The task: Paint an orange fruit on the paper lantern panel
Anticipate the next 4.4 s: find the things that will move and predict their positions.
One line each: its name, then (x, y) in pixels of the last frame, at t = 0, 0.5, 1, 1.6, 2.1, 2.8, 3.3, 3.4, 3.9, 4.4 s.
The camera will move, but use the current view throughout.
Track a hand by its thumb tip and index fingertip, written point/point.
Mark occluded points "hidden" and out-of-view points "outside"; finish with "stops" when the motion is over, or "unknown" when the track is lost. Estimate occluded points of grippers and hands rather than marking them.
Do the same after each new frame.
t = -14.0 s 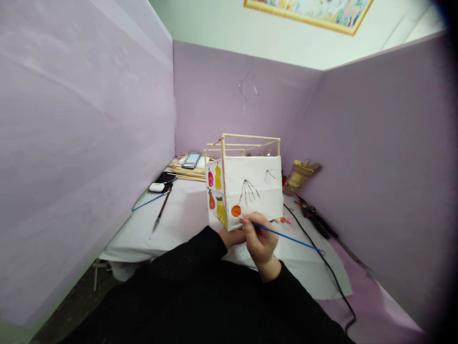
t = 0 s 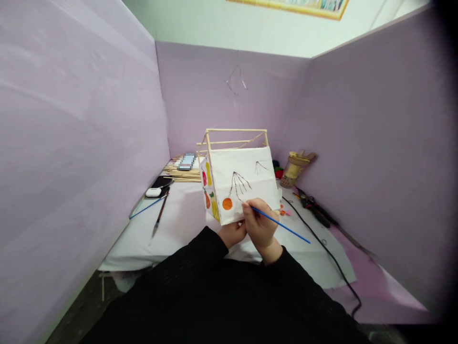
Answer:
thin blue paintbrush: (273, 221) (273, 220) (273, 219) (271, 218) (270, 217) (275, 212) (278, 210) (276, 210) (278, 208) (287, 206)
left hand: (250, 221)/(254, 211) (250, 222)/(252, 210) (249, 222)/(252, 210) (249, 222)/(251, 207) (249, 222)/(253, 208) (251, 220)/(254, 206) (252, 220)/(258, 221) (252, 220)/(257, 216) (253, 221)/(258, 212) (255, 220)/(259, 225)
right hand: (246, 206)/(244, 206) (245, 205)/(244, 206) (245, 205)/(244, 206) (243, 206)/(241, 206) (242, 209)/(241, 211) (246, 210)/(244, 211) (249, 209)/(248, 212) (247, 210)/(246, 212) (249, 209)/(249, 212) (257, 205)/(257, 209)

